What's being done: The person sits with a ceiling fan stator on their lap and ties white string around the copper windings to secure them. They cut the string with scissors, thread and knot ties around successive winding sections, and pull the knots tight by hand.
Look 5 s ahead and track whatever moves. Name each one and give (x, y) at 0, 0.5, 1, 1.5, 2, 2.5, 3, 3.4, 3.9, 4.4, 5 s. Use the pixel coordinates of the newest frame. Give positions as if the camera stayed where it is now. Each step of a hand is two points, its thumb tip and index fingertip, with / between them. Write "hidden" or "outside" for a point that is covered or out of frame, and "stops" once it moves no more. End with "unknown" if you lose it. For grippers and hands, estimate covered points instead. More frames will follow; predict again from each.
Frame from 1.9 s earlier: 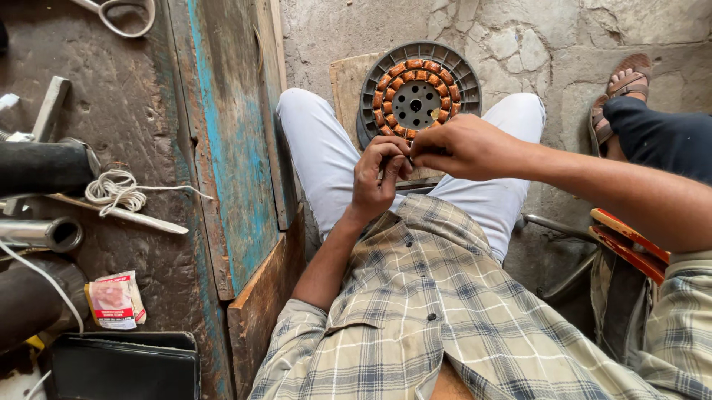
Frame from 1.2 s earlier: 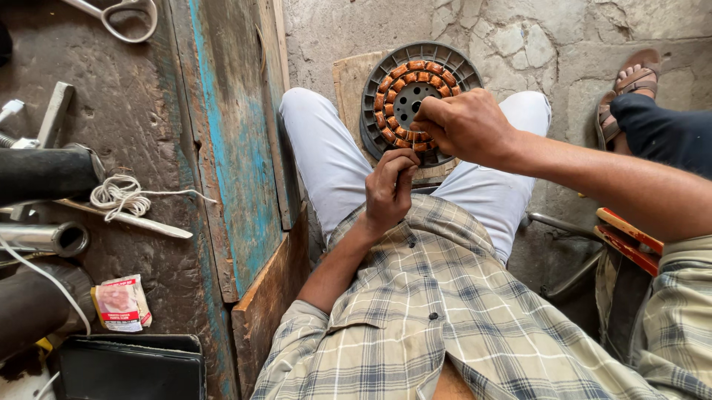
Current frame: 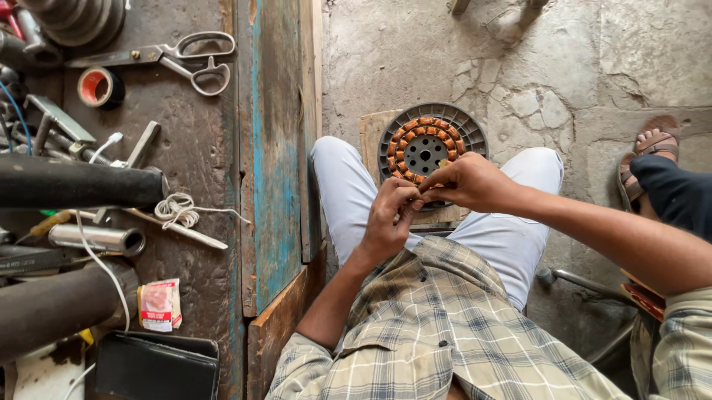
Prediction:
length of white string: (422, 192) (418, 194) (419, 184) (422, 184) (423, 186) (475, 153) (480, 165) (424, 193) stops
right hand: (429, 197)/(421, 188) (426, 200)/(421, 192) (423, 171)/(428, 165) (433, 181)/(424, 156) (437, 188)/(437, 175) (442, 189)/(434, 179) (426, 193)/(429, 186) (439, 202)/(431, 181) (441, 193)/(436, 191) (436, 185)/(435, 180) (425, 193)/(436, 186)

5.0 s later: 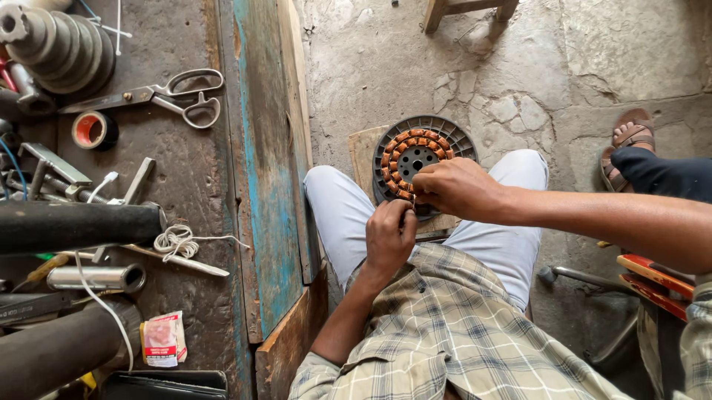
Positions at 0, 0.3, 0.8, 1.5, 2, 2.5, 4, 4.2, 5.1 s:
left hand: (410, 210)/(409, 211) (412, 210)/(411, 208) (405, 210)/(413, 207) (411, 212)/(405, 202) (412, 214)/(399, 197) (408, 209)/(401, 215) (408, 208)/(403, 207) (408, 208)/(404, 209) (404, 205)/(401, 200)
right hand: (419, 203)/(428, 194) (417, 191)/(423, 184) (428, 219)/(432, 211) (423, 208)/(415, 201) (434, 213)/(431, 207) (422, 210)/(420, 200) (431, 186)/(435, 180) (445, 177)/(448, 171) (184, 102)/(141, 66)

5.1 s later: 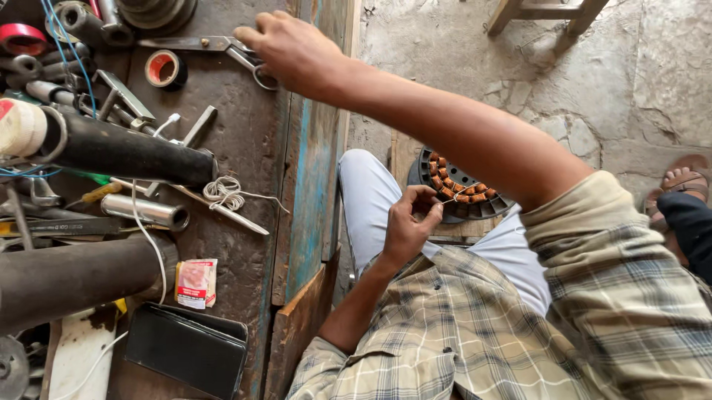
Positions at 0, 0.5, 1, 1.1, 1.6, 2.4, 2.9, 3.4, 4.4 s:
large metal scissors: (228, 46) (507, 200) (486, 273) (484, 273) (482, 269) (481, 262) (486, 223) (264, 38) hidden
length of white string: (458, 194) (505, 175) (502, 173) (501, 173) (502, 174) (505, 172) (511, 167) stops
left hand: (441, 205)/(439, 199) (441, 214)/(445, 211) (433, 211)/(435, 211) (432, 212)/(434, 212) (433, 214)/(435, 215) (436, 216)/(438, 215) (381, 175)/(364, 152) (387, 180)/(389, 171) (458, 206)/(451, 187)
right hand: (254, 60)/(223, 17) (502, 255)/(487, 208) (503, 322)/(488, 289) (500, 319)/(482, 287) (493, 308)/(476, 280) (495, 299)/(470, 269) (483, 267)/(483, 217) (298, 75)/(275, 32) (538, 184)/(563, 149)

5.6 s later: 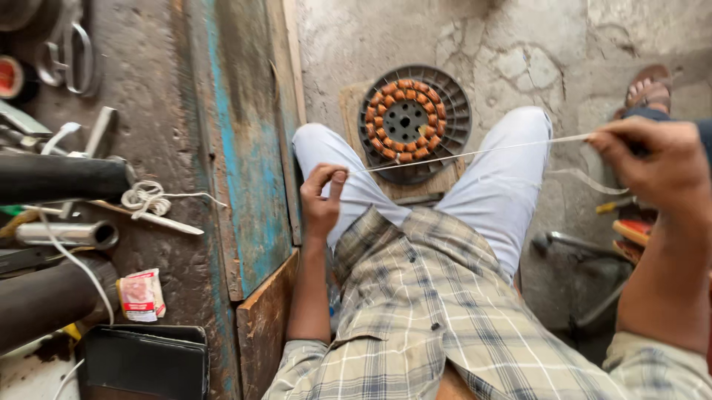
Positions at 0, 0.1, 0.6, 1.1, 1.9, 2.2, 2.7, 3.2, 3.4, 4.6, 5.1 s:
length of white string: (473, 153) (443, 160) (460, 120) (425, 135) (420, 17) (422, 45) (389, 44) (397, 87) (424, 81) (398, 123) (398, 120)
left hand: (346, 177)/(347, 175) (373, 179)/(368, 165) (289, 144)/(292, 140) (361, 127)/(374, 130) outside outside (251, 21)/(259, 17) (304, 74)/(319, 75) (316, 44)/(271, 17) (399, 143)/(375, 114) (342, 124)/(316, 102)
right hand: (573, 156)/(570, 146) (523, 172)/(523, 164) (600, 108)/(598, 105) (485, 138)/(484, 129) (510, 42)/(516, 42) (565, 63)/(566, 60) (512, 75)/(519, 66) (481, 112)/(481, 102) (507, 83)/(511, 76) (459, 154)/(460, 143) (468, 135)/(471, 124)

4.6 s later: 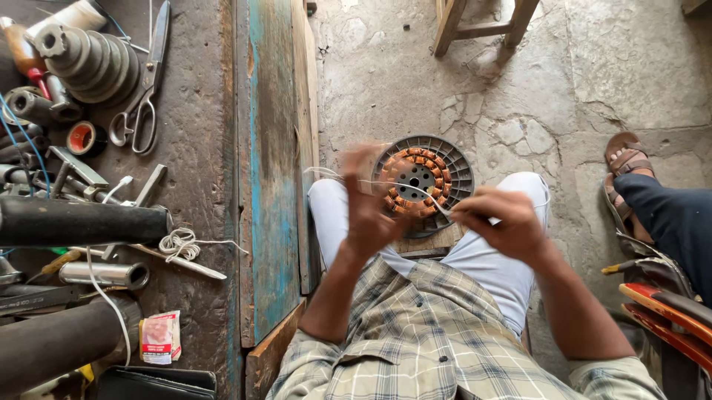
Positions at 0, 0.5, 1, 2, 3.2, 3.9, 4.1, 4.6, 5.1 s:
length of white string: (406, 187) (407, 184) (411, 172) (398, 167) (424, 272) (448, 253) (426, 263) (444, 248) (448, 235)
left hand: (407, 204)/(386, 179) (356, 186)/(335, 167) (313, 171)/(304, 163) (282, 159)/(291, 158) (383, 300)/(385, 283) (420, 242)/(421, 236) (424, 237)/(424, 228) (432, 246)/(433, 240) (429, 234)/(425, 231)
right hand: (461, 216)/(462, 206) (469, 200)/(471, 191) (499, 182)/(501, 175) (505, 178)/(510, 168) (523, 172)/(527, 166) (467, 246)/(464, 233) (496, 234)/(493, 216) (458, 239)/(459, 229) (467, 231)/(473, 224)

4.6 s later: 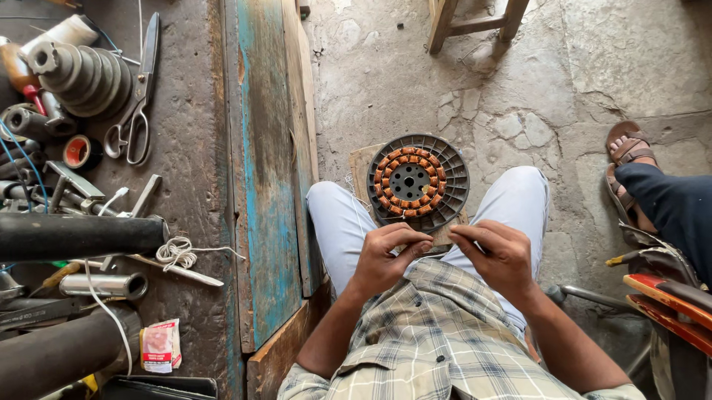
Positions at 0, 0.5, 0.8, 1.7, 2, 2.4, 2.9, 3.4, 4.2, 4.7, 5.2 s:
length of white string: (441, 247) (444, 234) (443, 238) (420, 247) (409, 246) (414, 245) (422, 215) (415, 234) (503, 210) (525, 191) (452, 213)
left hand: (428, 246)/(429, 239) (425, 234)/(420, 230) (425, 232)/(420, 233) (406, 233)/(391, 207) (408, 228)/(394, 206) (411, 227)/(397, 208) (431, 228)/(427, 219) (447, 271)/(448, 259) (409, 236)/(420, 246) (385, 223)/(401, 232) (378, 224)/(388, 225)
right hand: (454, 237)/(455, 227) (462, 229)/(469, 222) (460, 230)/(465, 222) (443, 204)/(449, 204) (443, 202)/(450, 202) (437, 198)/(440, 193) (425, 194)/(426, 184) (407, 314)/(384, 303) (599, 170)/(631, 153) (615, 177)/(641, 154) (537, 217)/(520, 214)

